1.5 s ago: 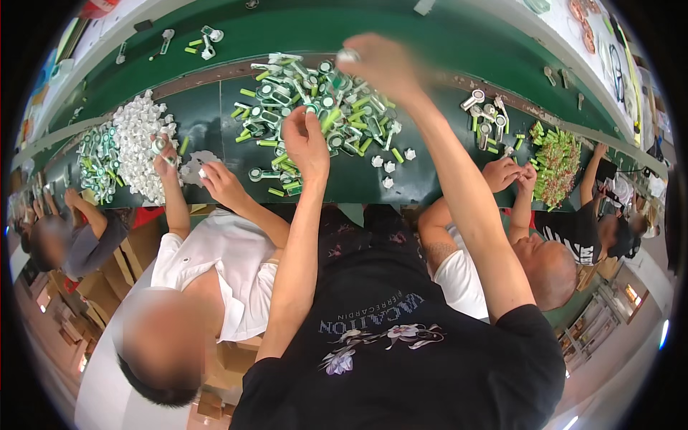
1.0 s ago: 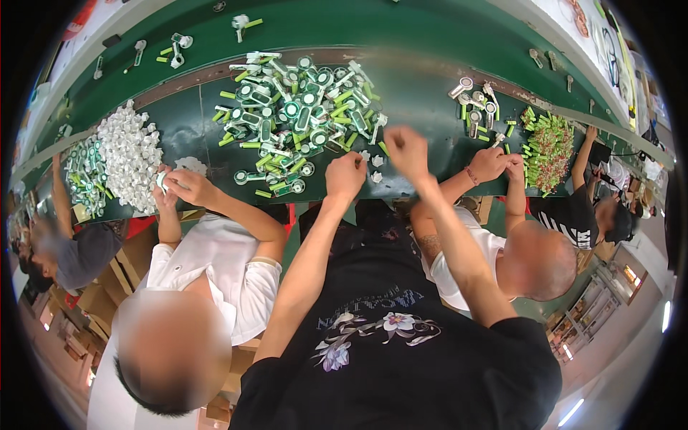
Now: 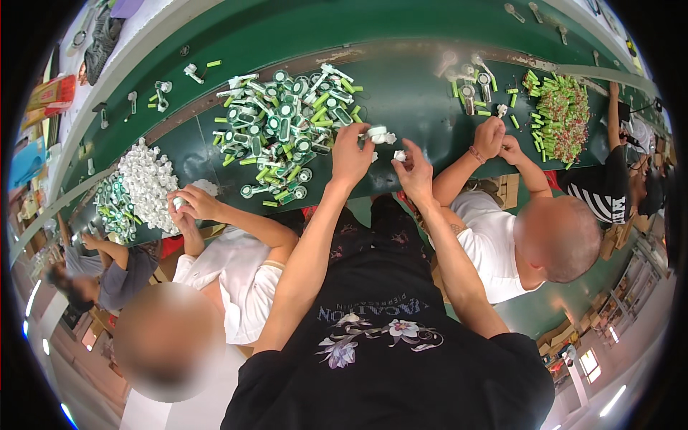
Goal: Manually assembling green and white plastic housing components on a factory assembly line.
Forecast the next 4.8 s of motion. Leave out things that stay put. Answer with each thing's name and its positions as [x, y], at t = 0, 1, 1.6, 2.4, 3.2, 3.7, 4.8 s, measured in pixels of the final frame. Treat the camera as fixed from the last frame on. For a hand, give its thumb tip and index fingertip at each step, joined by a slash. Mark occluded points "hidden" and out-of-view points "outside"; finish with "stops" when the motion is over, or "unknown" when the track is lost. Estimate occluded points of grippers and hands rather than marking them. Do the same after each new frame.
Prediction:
green and white fan housing with battery: [375, 133] [184, 59] [184, 59] [184, 59] [184, 59] [184, 59] hidden
green and white fan housing with battery: hidden hidden [301, 145] [291, 163] [318, 150] [313, 164] [322, 159]
small white plastic cap: [399, 156] [383, 168] [374, 162] [345, 141] [315, 153] [308, 168] hidden
left hand: [372, 137]/[366, 129] [235, 71]/[232, 72] [312, 137]/[292, 149] [277, 171]/[270, 141] [328, 155]/[329, 141] [327, 169]/[328, 154] [325, 148]/[328, 146]
right hand: [394, 161]/[401, 145] [381, 174]/[385, 161] [372, 168]/[375, 154] [346, 152]/[347, 132] [329, 158]/[318, 142] [325, 174]/[312, 159] [332, 160]/[326, 153]

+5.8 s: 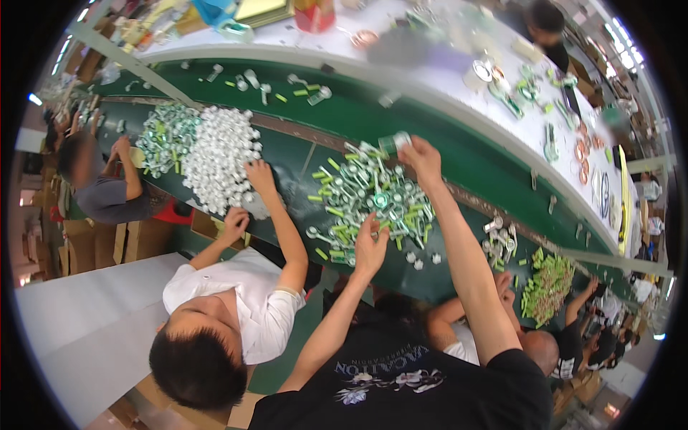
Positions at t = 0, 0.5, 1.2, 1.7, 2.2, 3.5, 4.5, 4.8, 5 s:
green and white fan housing with battery: [394, 142] [363, 119] [363, 119] [363, 119] [363, 119] hidden hidden hidden hidden
green and white fan housing with battery: hidden hidden [413, 219] [408, 226] [419, 236] [433, 246] [417, 250] [413, 245] [409, 249]
small white plastic cap: [436, 258] [433, 255] [441, 260] [453, 242] [444, 257] hidden hidden hidden hidden
left hand: [384, 224]/[372, 209] [395, 248]/[394, 244] [416, 229]/[415, 221] [408, 237]/[413, 229] [417, 234]/[419, 245] [428, 250]/[425, 255] [410, 245]/[408, 250] [420, 264]/[405, 235] [412, 258]/[405, 236]
right hand: [403, 145]/[403, 142] [435, 251]/[440, 244] [429, 264]/[433, 255] [438, 243]/[440, 235] [428, 246]/[430, 235] [436, 248]/[432, 235] [406, 258]/[408, 247] [413, 243]/[411, 231] [406, 248]/[404, 242]

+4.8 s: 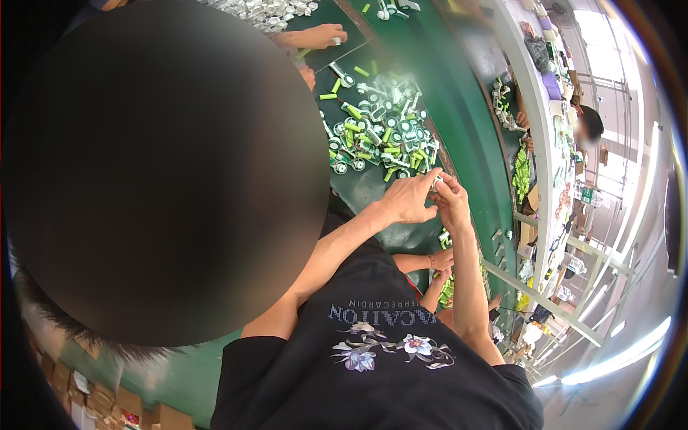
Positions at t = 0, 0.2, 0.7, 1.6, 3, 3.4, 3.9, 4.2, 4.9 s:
green and white fan housing with battery: hidden hidden hidden hidden [405, 195] [411, 194] [449, 136] [452, 92] [430, 142]
left hand: [440, 203]/[439, 169] [430, 194]/[435, 171] [435, 187]/[443, 159] [390, 198]/[399, 184] [389, 196]/[396, 185] [383, 190]/[393, 180] [390, 195]/[394, 184] [386, 191]/[388, 181] [411, 137]/[402, 116]
right hand: [438, 181]/[435, 171] [431, 182]/[424, 177] [437, 177]/[433, 171] [430, 194]/[439, 186] [403, 201]/[410, 194] [411, 201]/[416, 194] [456, 146]/[451, 142] [460, 104]/[450, 100] [440, 150]/[435, 145]

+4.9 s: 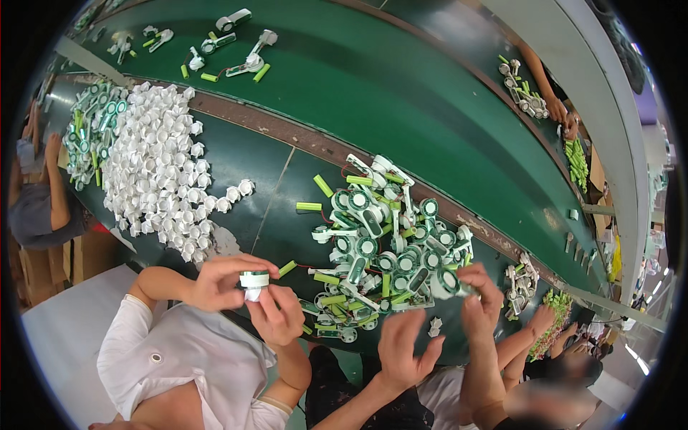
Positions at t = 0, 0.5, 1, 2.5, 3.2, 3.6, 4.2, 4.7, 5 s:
green and white fan housing with battery: [449, 283] [452, 313] [398, 325] [449, 321] [507, 340] [517, 394] [523, 401] [498, 408] [475, 411]
left hand: [411, 309]/[387, 282] [450, 330]/[438, 301] [407, 328]/[401, 303] [428, 349]/[427, 323] [463, 394]/[472, 377] [506, 407]/[550, 397] [512, 417]/[550, 411] [482, 421]/[519, 415] [461, 425]/[453, 408]
right hand: [466, 299]/[460, 276] [440, 337]/[436, 326] [420, 360]/[419, 344] [436, 350]/[444, 331] [499, 360]/[496, 351] [509, 392]/[503, 385] [513, 396]/[506, 390] [501, 402]/[491, 398] [489, 415]/[494, 396]

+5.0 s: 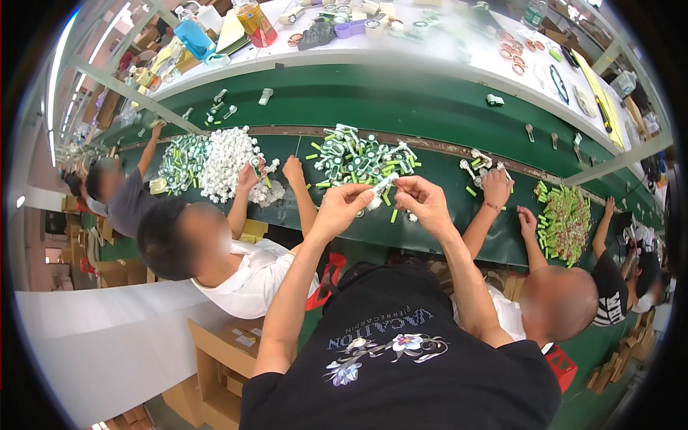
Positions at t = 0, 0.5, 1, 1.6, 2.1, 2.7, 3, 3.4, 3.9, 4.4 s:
green and white fan housing with battery: [382, 188] [362, 238] [356, 249] [363, 253] [364, 252] [364, 261] [359, 274] [377, 262] [389, 255] [393, 258]
left hand: [371, 195]/[369, 192] [355, 244]/[362, 240] [362, 255]/[360, 241] [358, 247]/[369, 245] [365, 268]/[368, 246] [358, 272]/[355, 254] [347, 283]/[349, 279] [375, 275]/[376, 265] [388, 263]/[391, 258] [392, 266]/[393, 260]
right hand: [398, 194]/[395, 181] [368, 231]/[370, 223] [363, 253]/[364, 249] [368, 248]/[369, 236] [376, 243]/[383, 236] [376, 261]/[377, 247] [369, 280]/[369, 261] [377, 273]/[376, 265] [390, 269]/[393, 254] [391, 270]/[397, 254]

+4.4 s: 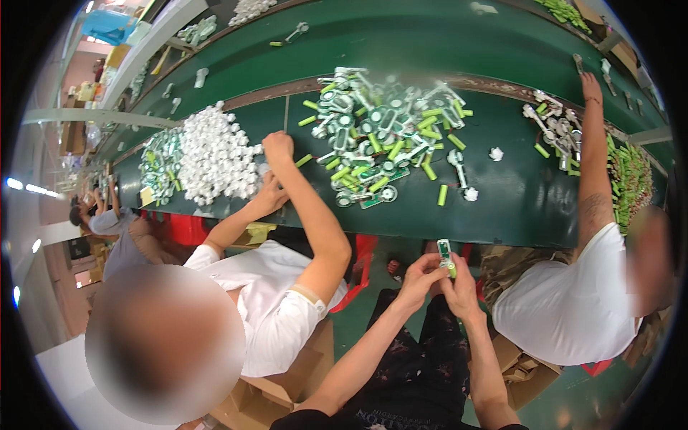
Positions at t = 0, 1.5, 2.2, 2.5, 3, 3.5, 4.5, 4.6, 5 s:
green and white fan housing with battery: [445, 256] [442, 250] [474, 242] [457, 256] [441, 256] [442, 256] [431, 260] [439, 257] [461, 256]
left hand: [444, 267]/[445, 256] [449, 258]/[444, 255] [428, 256]/[431, 251] [425, 238]/[426, 234] [440, 252]/[439, 248] [441, 253]/[443, 249] [430, 257]/[434, 248] [430, 253]/[432, 240] [419, 265]/[420, 255]
right hand: [444, 275]/[452, 251] [442, 270]/[449, 243] [474, 257]/[470, 244] [456, 262]/[454, 252] [444, 266]/[438, 259] [445, 267]/[440, 264] [433, 275]/[429, 267] [439, 268]/[436, 262] [458, 262]/[454, 259]

